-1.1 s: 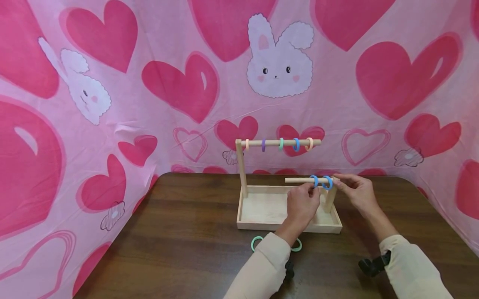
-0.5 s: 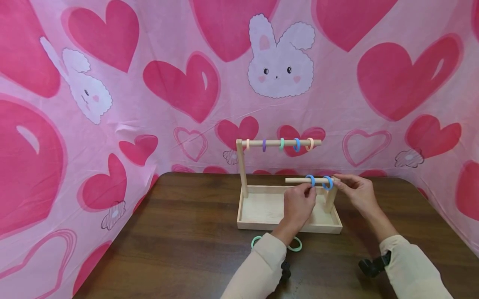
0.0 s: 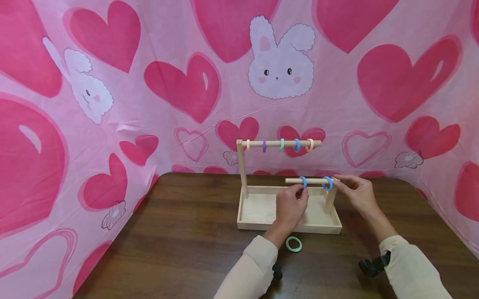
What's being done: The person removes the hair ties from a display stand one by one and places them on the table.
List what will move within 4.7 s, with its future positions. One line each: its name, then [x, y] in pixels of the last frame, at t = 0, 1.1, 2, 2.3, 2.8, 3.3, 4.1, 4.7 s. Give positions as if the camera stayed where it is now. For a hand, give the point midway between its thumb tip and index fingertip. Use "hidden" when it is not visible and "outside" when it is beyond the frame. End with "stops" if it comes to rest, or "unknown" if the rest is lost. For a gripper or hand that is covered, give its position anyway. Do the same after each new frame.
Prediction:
blue hair tie: [304, 182] [291, 182] [282, 181] [279, 182] [278, 188] [287, 195] [307, 216] [318, 232]
left hand: [309, 189] [296, 188] [287, 187] [284, 187] [281, 192] [290, 200] [310, 222] [321, 238]

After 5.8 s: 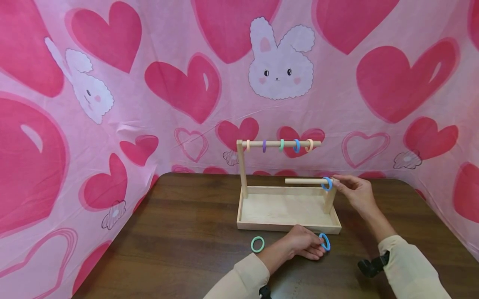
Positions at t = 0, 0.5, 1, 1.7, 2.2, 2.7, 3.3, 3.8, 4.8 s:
left hand: [328, 248] [326, 251] [324, 253] [319, 249] [320, 241] [323, 229] [321, 212] [318, 196] [329, 193]

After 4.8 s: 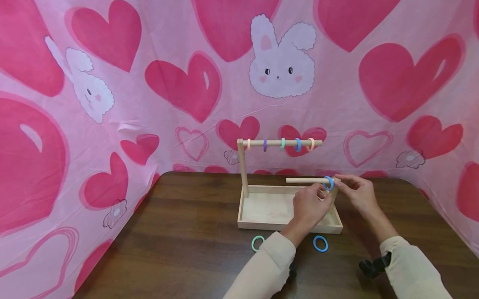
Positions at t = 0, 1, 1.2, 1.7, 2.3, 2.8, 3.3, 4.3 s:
blue hair tie: [329, 183] [330, 182] [330, 182] [327, 182] [319, 182] [309, 182] [303, 182] [293, 181]
left hand: [331, 193] [334, 192] [333, 193] [331, 191] [324, 191] [314, 191] [308, 190] [299, 188]

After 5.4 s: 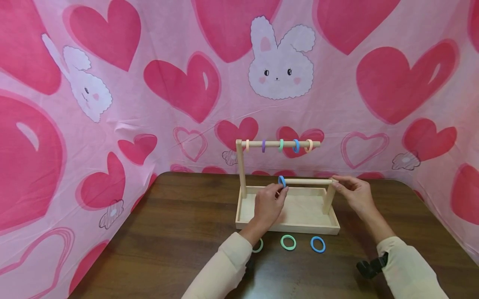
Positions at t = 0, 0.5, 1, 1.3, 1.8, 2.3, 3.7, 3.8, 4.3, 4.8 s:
blue hair tie: [282, 182] [281, 184] [279, 194] [276, 201] [274, 211] [275, 229] [275, 241] stops
left hand: [288, 189] [286, 191] [281, 199] [277, 207] [275, 217] [275, 234] [274, 246] [273, 246] [273, 240] [273, 218]

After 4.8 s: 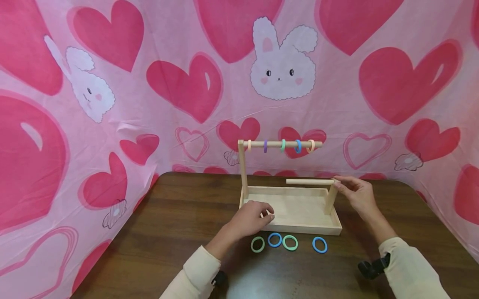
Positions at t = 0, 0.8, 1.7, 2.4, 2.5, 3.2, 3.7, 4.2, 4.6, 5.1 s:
left hand: [275, 218] [251, 164] [243, 142] stops
right hand: [336, 182] [336, 181] [336, 181] [336, 181] [336, 181] [336, 181] [339, 173] [331, 163] [324, 159] [319, 154]

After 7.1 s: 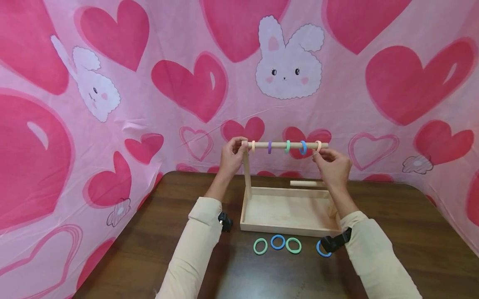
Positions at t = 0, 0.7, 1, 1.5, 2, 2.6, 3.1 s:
peach hair tie: [318, 146] [323, 147] [326, 146] [330, 146] [334, 148] [334, 152] [331, 156]
right hand: [318, 149] [322, 149] [325, 149] [331, 150] [333, 151] [336, 155] [333, 159]

